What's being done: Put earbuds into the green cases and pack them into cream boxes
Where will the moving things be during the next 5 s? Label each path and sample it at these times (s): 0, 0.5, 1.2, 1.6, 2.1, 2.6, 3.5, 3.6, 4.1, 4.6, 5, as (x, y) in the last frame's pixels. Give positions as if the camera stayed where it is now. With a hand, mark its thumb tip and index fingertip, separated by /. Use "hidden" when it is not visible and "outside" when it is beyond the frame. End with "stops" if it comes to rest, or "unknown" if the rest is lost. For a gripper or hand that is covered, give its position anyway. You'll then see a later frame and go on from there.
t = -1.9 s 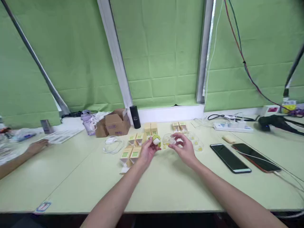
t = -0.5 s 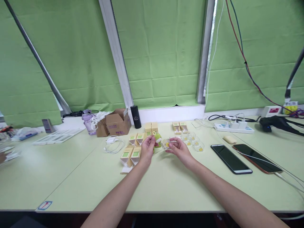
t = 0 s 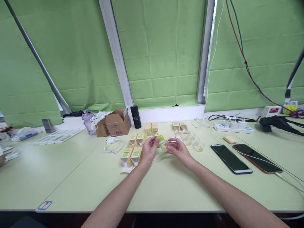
left hand: (159, 138)/(158, 137) (161, 140)/(159, 138) (161, 140)/(160, 139) (161, 140)/(160, 139) (162, 141)/(161, 140) (163, 142)/(162, 142) (166, 147)/(162, 138) stops

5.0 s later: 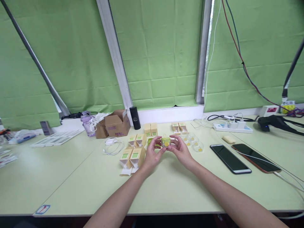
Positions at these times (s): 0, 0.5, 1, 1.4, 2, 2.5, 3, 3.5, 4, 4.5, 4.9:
green earbud case: (166, 141) (167, 139) (170, 138) (170, 138) (169, 139) (167, 141) (167, 142) (166, 144) (167, 147) (169, 153) (169, 154)
clear plastic case cover: (166, 143) (168, 142) (170, 141) (170, 141) (169, 143) (168, 144) (169, 144) (169, 146) (167, 151) (169, 157) (169, 159)
left hand: (166, 147)/(162, 138) (165, 146)/(161, 138) (165, 147)/(164, 141) (164, 147)/(165, 142) (165, 146)/(164, 141) (166, 145)/(163, 140) (166, 146)/(166, 141) (168, 149)/(165, 138) (170, 154)/(166, 149) (171, 159)/(168, 157) (165, 150)/(167, 145)
right hand: (168, 145)/(171, 137) (173, 142)/(171, 139) (174, 140)/(171, 139) (174, 140)/(172, 140) (173, 142)/(171, 139) (166, 149)/(172, 141) (166, 151)/(173, 139) (168, 149)/(172, 138) (179, 140)/(176, 135) (179, 136)/(177, 136) (174, 134)/(176, 137)

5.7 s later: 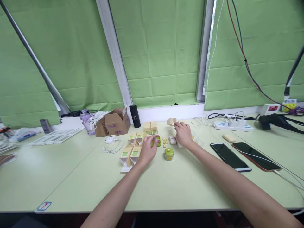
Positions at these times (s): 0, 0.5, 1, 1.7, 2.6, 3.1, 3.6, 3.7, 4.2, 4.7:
cream box with green label: (172, 122) (162, 126) (157, 128) (165, 134) (170, 138) (170, 145) (175, 133) (174, 134) (169, 135) (168, 134)
left hand: (157, 139)/(159, 137) (155, 121)/(160, 128) (158, 130)/(157, 130) (168, 141)/(161, 132) (163, 144)/(163, 142) (163, 145)/(161, 140) (163, 146)/(161, 137) (161, 145)/(160, 136) (168, 145)/(168, 137) (164, 150)/(165, 132)
right hand: (177, 129)/(173, 128) (172, 143)/(167, 145) (172, 147)/(169, 148) (175, 141)/(175, 133) (178, 144)/(173, 143) (176, 146)/(175, 141) (177, 141)/(176, 133) (178, 139)/(174, 133) (172, 138)/(176, 134) (172, 140)/(172, 130)

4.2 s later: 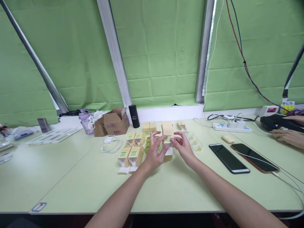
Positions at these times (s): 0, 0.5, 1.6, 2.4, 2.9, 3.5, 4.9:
left hand: (166, 146)/(167, 137) (162, 151)/(164, 132) (164, 142)/(165, 133) (165, 143)/(167, 136) (168, 147)/(166, 132) (168, 147)/(165, 133) (164, 142)/(161, 137)
right hand: (171, 138)/(174, 135) (171, 141)/(171, 130) (169, 144)/(167, 133) (169, 143)/(168, 134) (170, 141)/(170, 132) (170, 141)/(169, 133) (168, 146)/(167, 135)

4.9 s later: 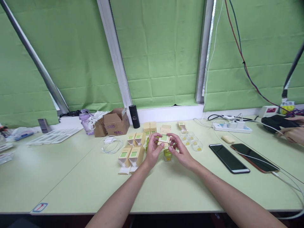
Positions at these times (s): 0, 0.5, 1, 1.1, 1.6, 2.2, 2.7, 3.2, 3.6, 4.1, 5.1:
left hand: (165, 143)/(161, 137) (165, 142)/(161, 137) (166, 143)/(163, 137) (166, 144)/(164, 137) (166, 143)/(164, 138) (166, 143)/(164, 138) (167, 143)/(164, 138) (166, 143)/(163, 134) (166, 143)/(164, 135) (166, 142)/(164, 134) (162, 140)/(157, 130)
right hand: (169, 147)/(167, 136) (168, 147)/(167, 136) (169, 145)/(168, 135) (169, 145)/(169, 135) (170, 144)/(169, 135) (170, 143)/(169, 135) (170, 143)/(169, 135) (172, 142)/(169, 135) (171, 143)/(170, 136) (171, 143)/(170, 136) (166, 153)/(164, 138)

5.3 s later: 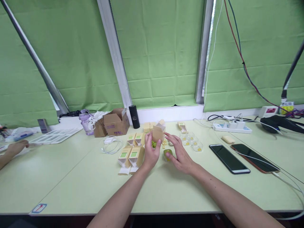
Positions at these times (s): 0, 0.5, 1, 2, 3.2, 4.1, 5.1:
green earbud case: (168, 153) (168, 153) (167, 153) (173, 151) (172, 151) (173, 151) (167, 140)
clear plastic case cover: (167, 158) (167, 158) (167, 158) (173, 155) hidden (173, 155) (167, 144)
cream box with green label: (159, 132) (157, 132) (157, 134) (163, 152) (163, 153) (164, 154) (166, 156)
left hand: (161, 139)/(158, 132) (162, 139)/(156, 133) (160, 140)/(155, 131) (161, 157)/(160, 143) (159, 143)/(160, 138) (155, 152)/(159, 140) (157, 152)/(161, 139)
right hand: (167, 153)/(165, 137) (168, 152)/(165, 137) (169, 157)/(167, 153) (176, 153)/(173, 148) (168, 155)/(166, 140) (176, 154)/(173, 149) (169, 144)/(166, 138)

